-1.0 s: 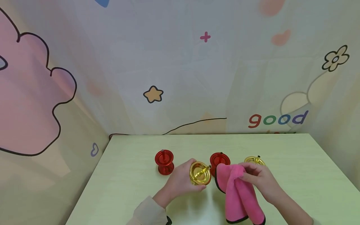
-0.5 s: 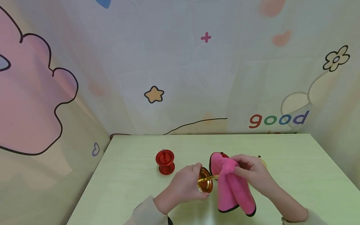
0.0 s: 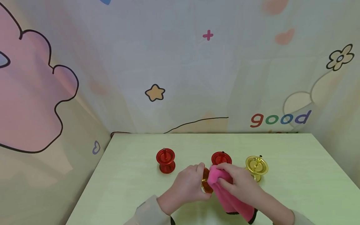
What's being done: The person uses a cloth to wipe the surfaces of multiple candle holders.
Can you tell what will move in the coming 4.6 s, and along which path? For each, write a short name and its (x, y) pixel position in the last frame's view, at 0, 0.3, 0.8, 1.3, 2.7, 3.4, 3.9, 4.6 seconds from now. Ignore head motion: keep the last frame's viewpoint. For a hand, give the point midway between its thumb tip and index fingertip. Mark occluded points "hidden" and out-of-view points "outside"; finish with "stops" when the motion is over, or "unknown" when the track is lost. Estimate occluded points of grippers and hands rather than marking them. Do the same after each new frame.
gold candle holder: (205, 181) (208, 186) (207, 188) (209, 181) (204, 182) (211, 187) (207, 187) (211, 184)
pink cloth with black trim: (229, 194) (234, 203) (237, 203) (237, 199) (239, 186) (239, 201) (240, 204) (242, 202)
left hand: (207, 179) (210, 182) (214, 184) (216, 178) (211, 176) (219, 177) stops
right hand: (215, 171) (216, 174) (220, 176) (221, 169) (227, 163) (216, 172) (216, 180) (218, 176)

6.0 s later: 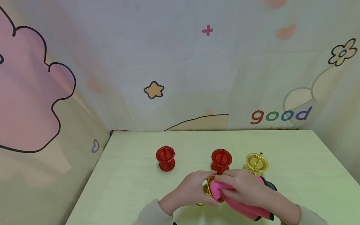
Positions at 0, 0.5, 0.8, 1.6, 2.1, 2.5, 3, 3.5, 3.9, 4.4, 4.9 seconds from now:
gold candle holder: (208, 189) (208, 191) (206, 194) (208, 193) (210, 189) (213, 187) (210, 181) (216, 185) (218, 193) (218, 187) (215, 186)
pink cloth with black trim: (242, 201) (242, 203) (243, 205) (242, 205) (249, 194) (248, 195) (239, 199) (245, 199) (249, 202) (249, 201) (242, 202)
left hand: (218, 182) (218, 180) (220, 188) (219, 185) (216, 183) (218, 181) (216, 175) (220, 180) (222, 184) stops
right hand: (215, 181) (217, 181) (215, 185) (217, 184) (228, 168) (223, 168) (219, 170) (224, 170) (224, 173) (226, 171) (222, 173)

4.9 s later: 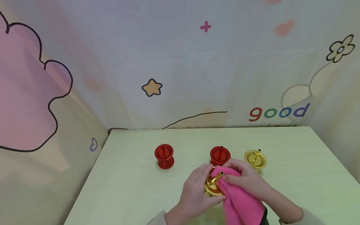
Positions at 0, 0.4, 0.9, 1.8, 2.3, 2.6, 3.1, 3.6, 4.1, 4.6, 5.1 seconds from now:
gold candle holder: (213, 184) (217, 189) (217, 194) (213, 194) (212, 183) (216, 195) (209, 180) (198, 177) (198, 178) (202, 178) (206, 189)
pink cloth with black trim: (240, 199) (244, 201) (246, 201) (242, 202) (238, 200) (246, 203) (235, 199) (242, 186) (222, 193) (221, 199) (231, 206)
left hand: (221, 179) (221, 183) (220, 186) (216, 188) (214, 179) (219, 187) (211, 173) (200, 174) (200, 168) (206, 169) (209, 179)
right hand: (221, 170) (224, 174) (223, 174) (220, 177) (221, 172) (222, 177) (216, 170) (227, 159) (210, 171) (211, 176) (215, 175)

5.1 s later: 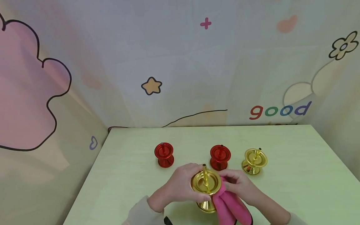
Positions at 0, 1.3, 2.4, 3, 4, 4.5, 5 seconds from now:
gold candle holder: (206, 188) (209, 190) (211, 188) (206, 178) (212, 183) (207, 179) (212, 197)
pink cloth with black trim: (231, 206) (234, 205) (236, 204) (225, 202) (232, 204) (223, 203) (230, 200)
left hand: (209, 178) (211, 178) (209, 174) (208, 165) (209, 170) (210, 169) (216, 185)
right hand: (215, 174) (218, 175) (220, 172) (219, 171) (222, 168) (219, 173) unknown

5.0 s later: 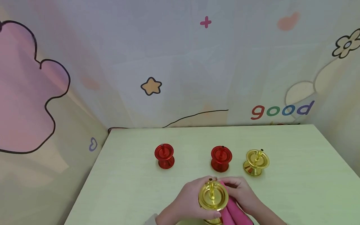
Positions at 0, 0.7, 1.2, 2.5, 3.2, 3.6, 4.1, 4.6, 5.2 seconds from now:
gold candle holder: (213, 199) (196, 163) (194, 152) (193, 155) stops
red candle holder: (221, 158) (221, 158) (221, 158) (221, 158) (221, 158) (222, 158) (223, 159) (229, 169) (227, 179)
pink cloth with black trim: (231, 203) (240, 199) (244, 199) (250, 196) (266, 191) (268, 194) (269, 195) (268, 190) (248, 185)
left hand: (217, 188) (200, 156) (198, 146) (194, 151) (217, 153) (220, 152) (223, 154) (230, 164) (228, 175)

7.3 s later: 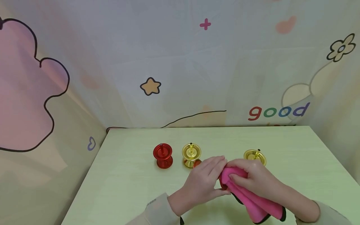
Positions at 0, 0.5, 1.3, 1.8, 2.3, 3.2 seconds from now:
red candle holder: (221, 179) (217, 185) (214, 189) (219, 184) (217, 187) (215, 193)
pink cloth with black trim: (249, 197) (254, 201) (253, 205) (253, 202) (253, 203) (253, 205)
left hand: (228, 173) (225, 180) (224, 181) (228, 179) (227, 182) (226, 186)
right hand: (225, 169) (223, 180) (222, 183) (225, 177) (223, 180) (222, 186)

